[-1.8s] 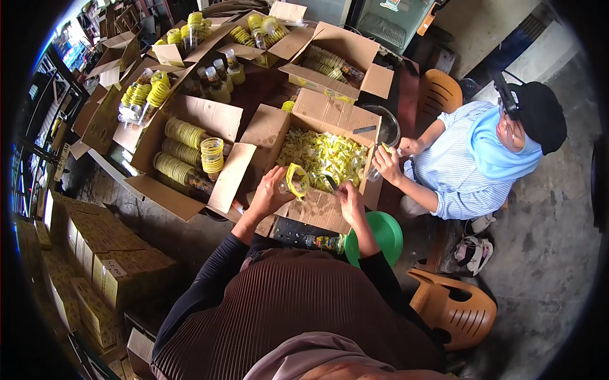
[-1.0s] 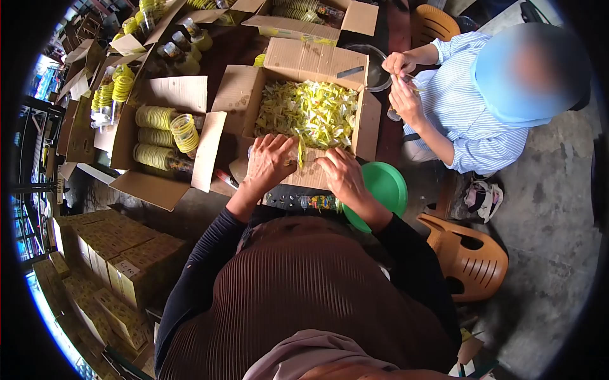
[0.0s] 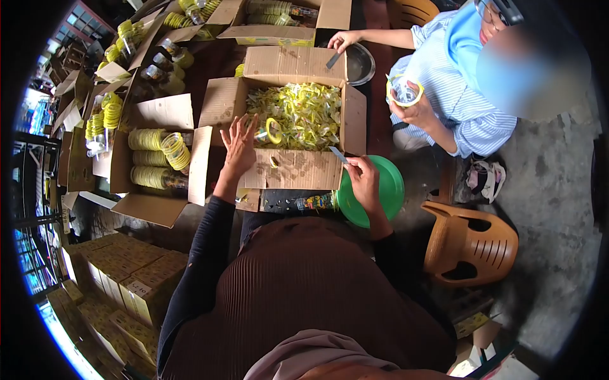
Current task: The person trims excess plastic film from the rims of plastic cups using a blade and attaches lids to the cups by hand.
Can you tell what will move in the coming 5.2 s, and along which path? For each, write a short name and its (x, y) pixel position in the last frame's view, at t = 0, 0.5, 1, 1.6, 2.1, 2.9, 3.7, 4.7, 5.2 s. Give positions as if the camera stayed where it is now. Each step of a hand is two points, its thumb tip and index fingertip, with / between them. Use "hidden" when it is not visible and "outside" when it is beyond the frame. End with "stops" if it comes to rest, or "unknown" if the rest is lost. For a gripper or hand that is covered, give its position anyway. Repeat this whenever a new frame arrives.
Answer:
clear plastic cup with yellow rim: (267, 132) hidden hidden hidden hidden hidden (235, 117) (265, 155) (264, 157)
printed plastic cup with yellow rim: (319, 202) (327, 200) (311, 204) (263, 175) (285, 154) (288, 158) (311, 151) hidden hidden
small metal blade: (338, 155) (353, 173) (314, 178) (311, 150) (299, 149) hidden hidden (290, 168) hidden
left hand: (252, 149)/(258, 118) (321, 217)/(330, 194) (301, 215)/(309, 196) (264, 190)/(253, 168) (280, 172)/(277, 144) (286, 179)/(291, 144) (249, 129)/(232, 116) (269, 168)/(262, 141) (267, 168)/(260, 144)
right hand: (347, 165)/(349, 160) (359, 184)/(361, 179) (322, 183)/(323, 179) (323, 148)/(320, 142) (310, 159)/(308, 156) (311, 163)/(317, 158) (327, 162)/(335, 157) (302, 175)/(297, 166) (299, 177)/(291, 170)

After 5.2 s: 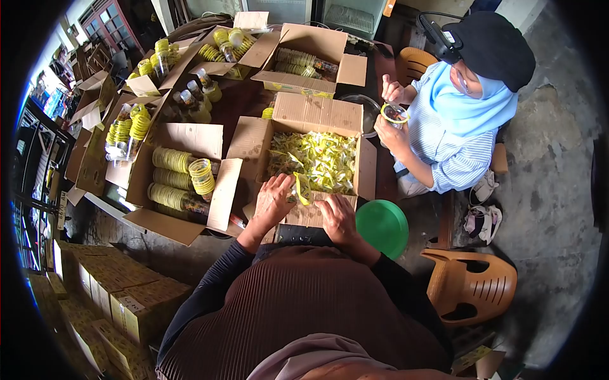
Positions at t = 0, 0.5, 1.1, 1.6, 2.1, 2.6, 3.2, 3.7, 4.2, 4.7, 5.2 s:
clear plastic cup with yellow rim: (293, 191) (293, 193) (292, 190) (296, 180) (293, 183) (292, 182) (291, 182) (290, 179) (289, 185) (290, 181) (289, 178)
left hand: (294, 201)/(291, 179) (294, 206)/(291, 180) (296, 206)/(303, 189) (295, 195)/(293, 171) (302, 197)/(298, 181) (297, 193)/(294, 172) (297, 192)/(295, 178) (294, 189)/(293, 175) (293, 194)/(294, 181) (294, 192)/(290, 173) (296, 191)/(290, 170)
right hand: (324, 210)/(319, 203) (322, 205)/(320, 201) (324, 197)/(321, 193) (326, 193)/(320, 189) (321, 196)/(316, 189) (316, 184)/(314, 181) (318, 188)/(315, 184) (313, 183)/(314, 178) (318, 187)/(315, 182) stops

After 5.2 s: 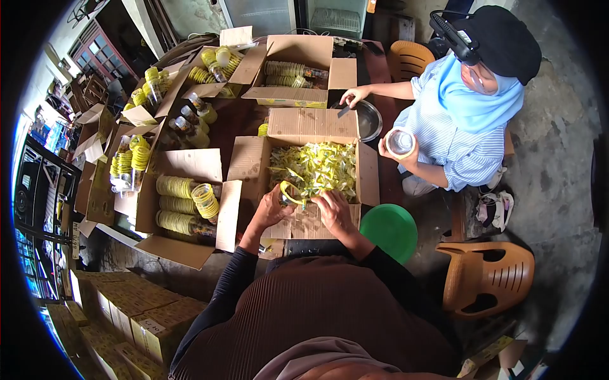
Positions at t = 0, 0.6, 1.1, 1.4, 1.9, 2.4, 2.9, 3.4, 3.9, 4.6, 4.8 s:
clear plastic cup with yellow rim: (288, 196) (289, 196) (288, 190) (291, 192) (289, 193) (297, 202) (287, 193) (301, 203) (277, 204) (278, 211) (284, 212)
small metal blade: hidden (313, 191) (321, 192) (315, 198) (311, 212) (316, 213) (316, 213) (316, 213) (316, 213) (314, 213) (317, 203)
left hand: (297, 207)/(289, 187) (298, 209)/(288, 185) (298, 201)/(284, 182) (296, 201)/(286, 182) (291, 204)/(281, 181) (303, 210)/(297, 188) (296, 205)/(277, 179) (306, 211)/(299, 190) (290, 214)/(285, 196) (287, 224)/(279, 199) (293, 225)/(282, 197)
right hand: (321, 203)/(316, 199) (321, 195)/(321, 191) (322, 198)/(325, 194) (319, 203)/(321, 198) (321, 215)/(323, 211) (313, 203)/(316, 201) (335, 183)/(333, 185) (309, 200)/(321, 200) (350, 172)/(350, 183) (322, 214)/(327, 202) (324, 208)/(328, 202)

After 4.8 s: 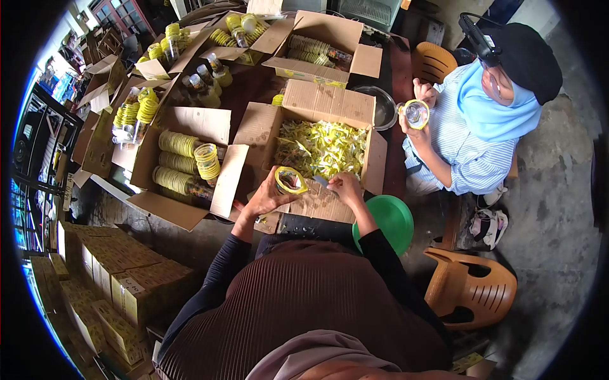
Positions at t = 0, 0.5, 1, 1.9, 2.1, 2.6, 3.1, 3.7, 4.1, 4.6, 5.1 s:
clear plastic cup with yellow rim: (288, 182) (289, 179) (296, 179) (302, 173) (301, 173) (305, 180) (298, 180) (286, 171) (280, 166) (282, 158) (282, 163)
left hand: (295, 197)/(288, 168) (293, 191)/(284, 163) (301, 192)/(294, 161) (310, 185)/(308, 168) (309, 186)/(300, 162) (310, 190)/(305, 170) (305, 190)/(307, 175) (290, 185)/(295, 172) (286, 178)/(294, 166) (286, 170)/(288, 149) (284, 162)/(297, 162)
right hand: (326, 187)/(332, 182) (324, 192)/(321, 186) (319, 197)/(318, 192) (326, 183)/(326, 177) (332, 179)/(332, 174) (331, 192)/(330, 187) (327, 194)/(325, 187) (318, 179)/(314, 177) (312, 170)/(311, 167) (311, 164)/(309, 160) (311, 164)/(310, 160)

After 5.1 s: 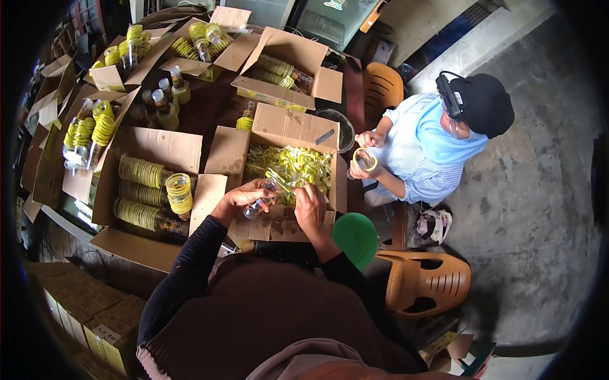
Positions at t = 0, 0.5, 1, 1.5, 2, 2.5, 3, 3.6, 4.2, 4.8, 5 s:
clear plastic cup with yellow rim: (266, 195) (273, 185) (273, 193) (273, 191) (269, 198) (271, 187) (279, 190) (278, 190) (278, 192) (289, 208) (276, 193)
left hand: (272, 195)/(279, 192) (276, 204)/(281, 182) (274, 207)/(275, 182) (280, 202)/(278, 185) (276, 203)/(278, 194) (278, 202)/(274, 178) (280, 205)/(276, 177) (287, 201)/(271, 174) (288, 203)/(274, 181) (289, 219)/(283, 190) (282, 207)/(274, 176)
right hand: (298, 194)/(297, 192) (303, 196)/(305, 193) (301, 202)/(298, 198) (301, 204)/(299, 200) (299, 204)/(297, 199) (305, 197)/(306, 193) (303, 201)/(306, 196) (297, 209)/(301, 206) (300, 205)/(302, 201) (302, 205)/(304, 199) (308, 205)/(310, 201)

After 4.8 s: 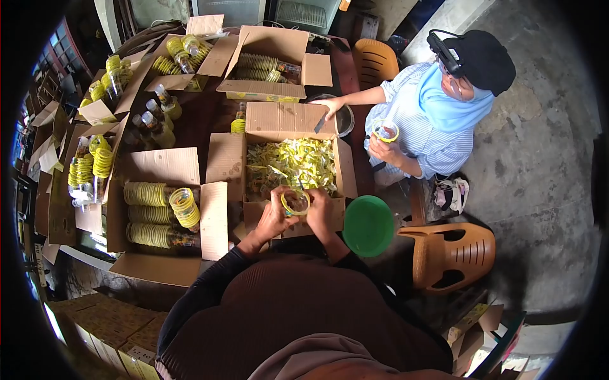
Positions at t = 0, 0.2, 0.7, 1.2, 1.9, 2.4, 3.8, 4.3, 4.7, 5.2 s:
clear plastic cup with yellow rim: (293, 203) (277, 191) (279, 189) (281, 188) (285, 195) (296, 203) (289, 197) (287, 199) (294, 197) (283, 188)
small metal blade: (304, 186) (310, 184) hidden hidden hidden (306, 185) hidden hidden (317, 187) (304, 192)
left hand: (296, 214)/(283, 186) (286, 203)/(272, 174) (289, 199)/(275, 175) (288, 199)/(279, 176) (295, 210)/(284, 182) (297, 216)/(292, 186) (293, 208)/(286, 184) (291, 206)/(290, 184) (291, 216)/(295, 184) (285, 201)/(280, 172)
right hand: (307, 198)/(307, 192) (312, 197)/(314, 193) (304, 202)/(306, 198) (305, 200)/(306, 195) (306, 206)/(310, 202) (307, 196)/(310, 193) (311, 206)/(314, 204) (311, 202)/(313, 198) (322, 198)/(325, 194) (310, 201)/(313, 197)

